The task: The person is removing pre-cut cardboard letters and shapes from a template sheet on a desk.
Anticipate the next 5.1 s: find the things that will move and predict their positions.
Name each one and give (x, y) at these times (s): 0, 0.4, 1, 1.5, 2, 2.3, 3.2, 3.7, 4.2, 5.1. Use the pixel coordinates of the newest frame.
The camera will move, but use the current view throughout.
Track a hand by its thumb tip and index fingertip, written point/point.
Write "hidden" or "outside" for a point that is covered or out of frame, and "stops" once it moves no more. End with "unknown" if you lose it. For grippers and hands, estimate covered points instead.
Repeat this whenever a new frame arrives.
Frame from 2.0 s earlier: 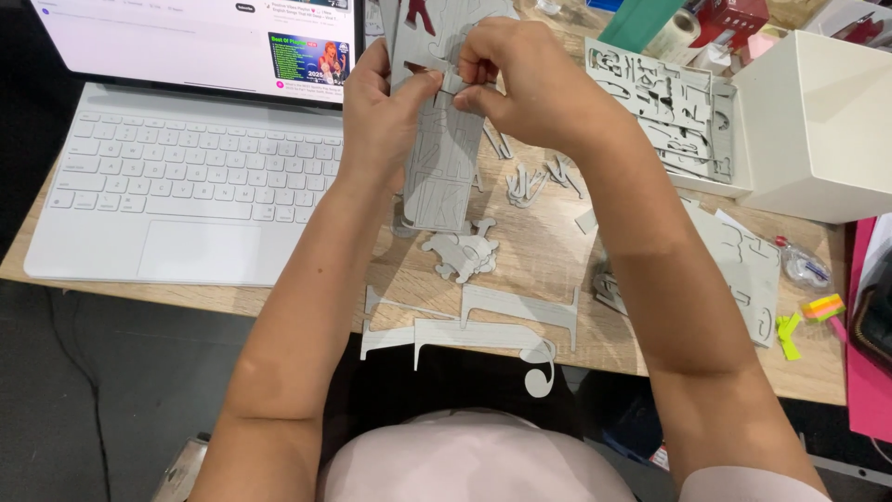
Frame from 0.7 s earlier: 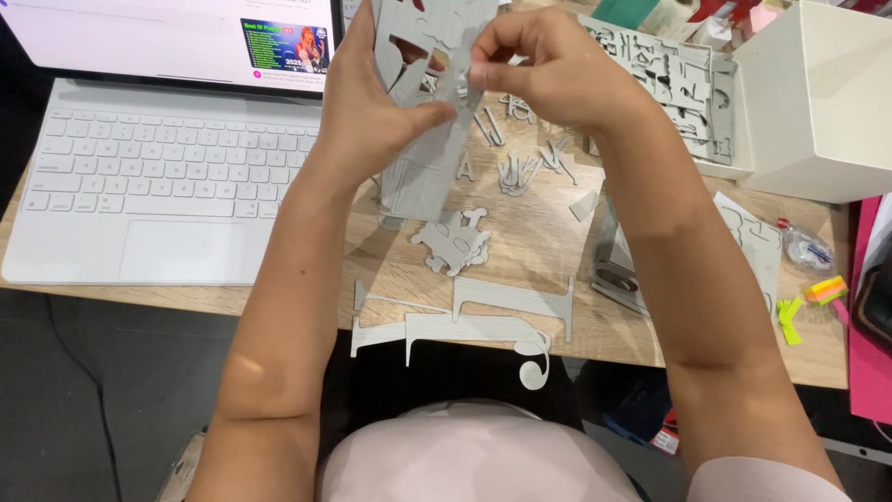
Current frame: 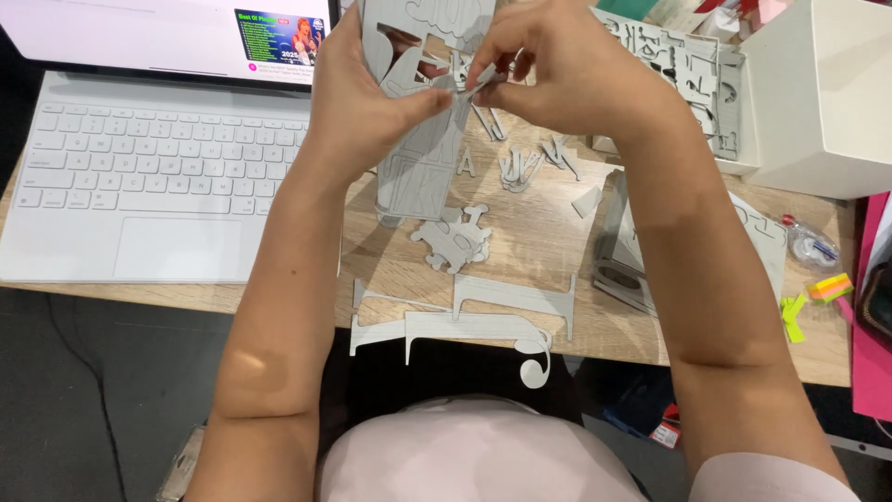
grey pre-cut cardboard template sheet: (422, 92) (418, 89) (403, 71) (394, 78) (434, 95) (430, 100) (480, 167) (653, 173) (703, 196) (700, 241)
small grey cardboard letter: (484, 79) (500, 95) (548, 64) (554, 89) hidden hidden hidden hidden (565, 86) (565, 86)
large ornate cardboard letter K: (453, 17) (450, 23) hidden hidden (445, 2) (455, 14) (615, 56) (772, 92) (844, 127) (698, 122)
left hand: (456, 91)/(414, 33) (443, 87)/(416, 5) (386, 28)/(360, 3) (376, 22)/(349, 16) (420, 63)/(408, 43) (427, 69)/(431, 38) (489, 136)/(509, 67) (651, 156)/(676, 94) (680, 182)/(697, 122) (680, 116)/(672, 128)
right hand: (483, 90)/(471, 91) (489, 127)/(487, 120) (561, 60)/(540, 73) (586, 75)/(560, 79) (459, 15)/outside (427, 47)/outside (635, 37)/(631, 70) (774, 64)/(776, 71) (886, 91)/outside (694, 122)/(722, 94)

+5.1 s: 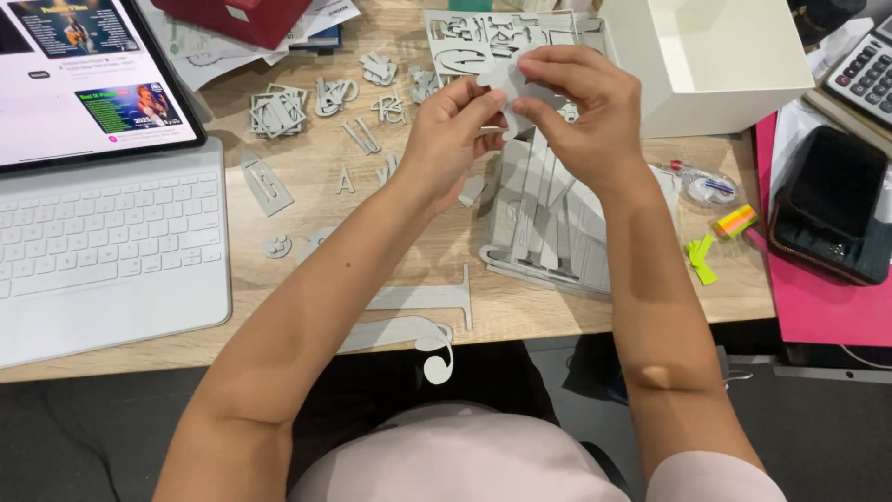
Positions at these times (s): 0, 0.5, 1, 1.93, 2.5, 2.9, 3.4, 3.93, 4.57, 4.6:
grey pre-cut cardboard template sheet: (553, 209) (553, 209) (553, 209) (553, 209) (553, 209) (553, 209) (553, 209) (564, 187) (563, 205) (563, 206)
large ornate cardboard letter K: (516, 95) (491, 117) (488, 91) (452, 106) (330, 121) (319, 164) (337, 247) stops
left hand: (503, 93)/(499, 106) (483, 119)/(491, 107) (469, 100)/(477, 86) (448, 124)/(444, 92) (314, 131)/(316, 92) (291, 161)/(295, 145) (335, 196)/(318, 192) (526, 261)/(514, 196) (523, 284)/(504, 245) (520, 284)/(502, 245)
right hand: (513, 96)/(522, 65) (492, 102)/(492, 92) (521, 94)/(514, 79) (578, 55)/(572, 44) (542, 102)/(562, 42) (541, 107)/(558, 49) (615, 91)/(620, 74) (529, 285)/(529, 217) (533, 294)/(536, 291) (536, 290)/(537, 288)

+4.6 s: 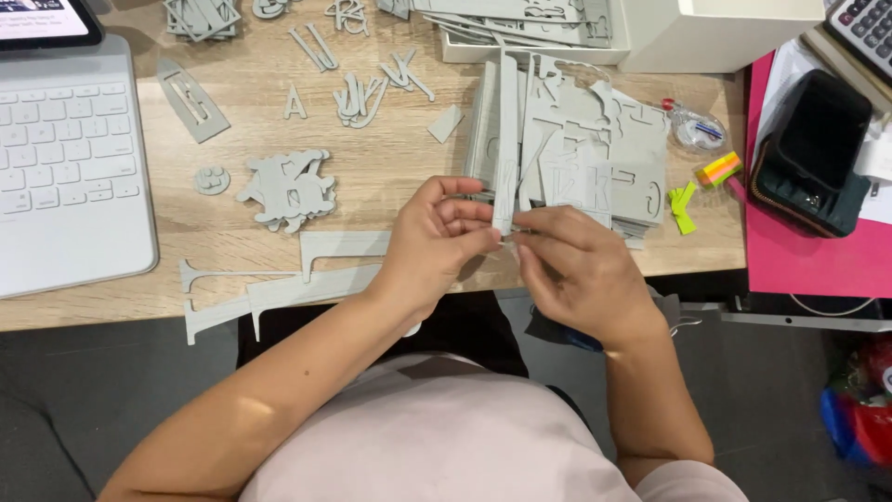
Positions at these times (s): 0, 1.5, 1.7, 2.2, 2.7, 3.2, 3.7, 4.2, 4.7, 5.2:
grey pre-cut cardboard template sheet: (552, 148) (528, 159) (524, 157) (511, 160) (512, 162) (528, 160) (528, 157) (506, 149) (511, 151) (503, 156)
left hand: (497, 236)/(479, 192) (482, 230)/(480, 195) (478, 228)/(477, 208) (493, 241)/(490, 220) (510, 237)/(514, 219) (514, 215)/(516, 234) (507, 216)/(506, 233) (511, 228)/(503, 244) (512, 234)/(506, 253) (500, 229)/(498, 249)
right hand: (515, 243)/(516, 241) (492, 228)/(486, 227) (479, 245)/(480, 234) (486, 247)/(499, 225) (512, 231)/(523, 221) (521, 246)/(530, 258) (511, 244)/(523, 252) (513, 233)/(521, 237) (515, 246)/(524, 253) (517, 239)/(506, 244)

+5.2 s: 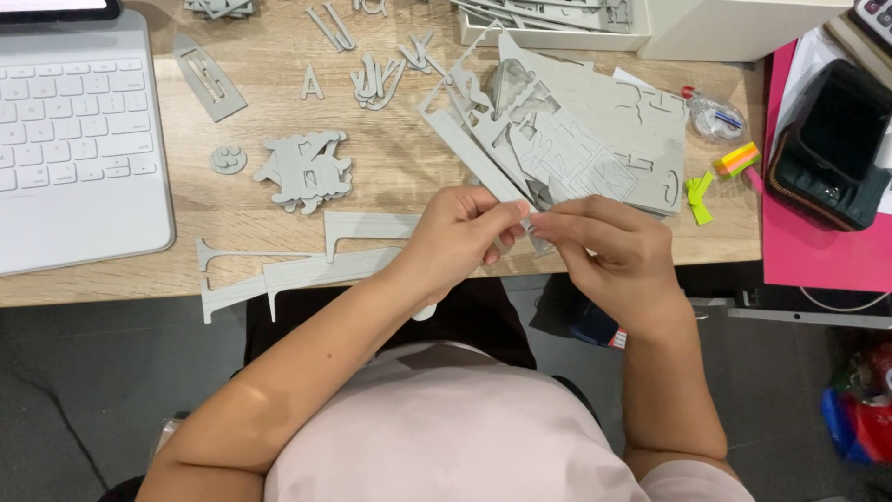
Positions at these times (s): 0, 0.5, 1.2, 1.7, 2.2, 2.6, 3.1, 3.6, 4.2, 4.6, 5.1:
thin narrow cardboard letter: hidden hidden hidden hidden hidden (523, 215) (524, 220) (525, 219) (523, 240) (521, 255) (552, 246)
left hand: (521, 211)/(518, 232) (530, 202)/(524, 226) (534, 202)/(510, 231) (522, 199)/(516, 215) (520, 198)/(522, 208) (512, 195)/(515, 199) (509, 187)/(518, 189) (514, 198)/(513, 192) (512, 192)/(520, 199) (501, 185)/(523, 181) (546, 239)/(525, 155)
right hand: (539, 221)/(529, 225) (547, 218)/(538, 225) (555, 220)/(544, 226) (536, 224)/(537, 213) (531, 223)/(530, 223) (529, 227)/(529, 219) (528, 231)/(532, 238) (530, 228)/(535, 218) (527, 230)/(526, 235) (536, 241)/(542, 246) (571, 211)/(576, 209)

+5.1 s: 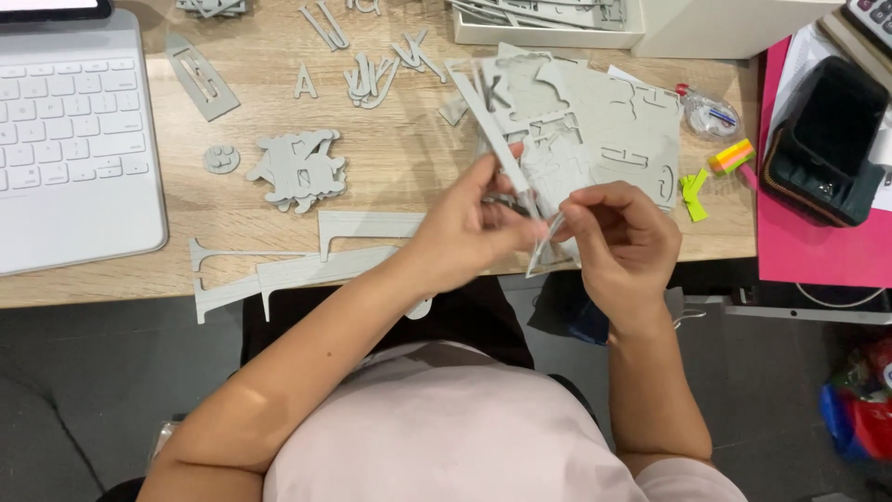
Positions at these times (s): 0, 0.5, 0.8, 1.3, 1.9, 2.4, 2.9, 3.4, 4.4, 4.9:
grey pre-cut cardboard template sheet: (530, 139) (549, 150) stops
thin narrow cardboard letter: (545, 244) (544, 207) (538, 211) (527, 229) (541, 209) (543, 205) (537, 218) (563, 212) (323, 26) (323, 26)
left hand: (539, 237)/(517, 154) (526, 229)/(529, 162) (527, 232)/(533, 169) (523, 233)/(538, 186) (516, 232)/(521, 182) (520, 232)/(522, 176) (510, 236)/(517, 183) (504, 215)/(499, 176) (503, 220)/(501, 189) (499, 214)/(491, 161)
right hand: (564, 208)/(569, 206) (552, 205)/(551, 186) (543, 218)/(537, 210) (538, 234)/(534, 228) (530, 230)/(563, 173) (534, 233)/(551, 193) (523, 236)/(536, 190) (548, 220)/(559, 197) outside (632, 205)/(641, 199)

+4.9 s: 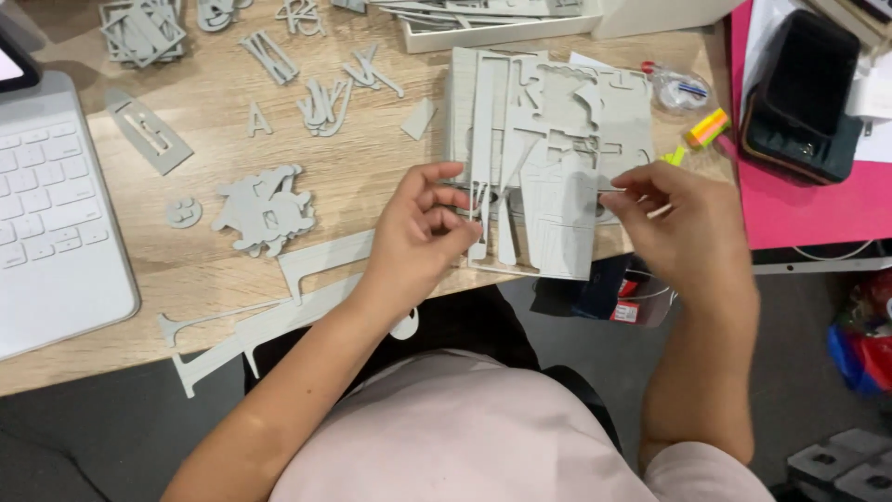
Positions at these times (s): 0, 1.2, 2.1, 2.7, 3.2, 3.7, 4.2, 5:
grey pre-cut cardboard template sheet: (538, 165) (492, 216) (473, 193) (471, 202) (462, 196) (188, 217) outside outside
small slim cardboard letter K: hidden (500, 231) (498, 215) (507, 211) (539, 185) (482, 126) (315, 61) (324, 59)
left hand: (476, 225)/(461, 172) (419, 202)/(435, 197) (488, 229)/(486, 205) (487, 231)/(485, 203) (474, 228)/(460, 184) (188, 281)/(165, 210) outside outside
right hand: (610, 196)/(619, 189) (526, 252)/(529, 229) (493, 232)/(511, 202) (521, 211)/(514, 204) (562, 186)/(555, 181) (498, 129)/(501, 126) (301, 37)/(317, 47) (351, 76)/(336, 88)

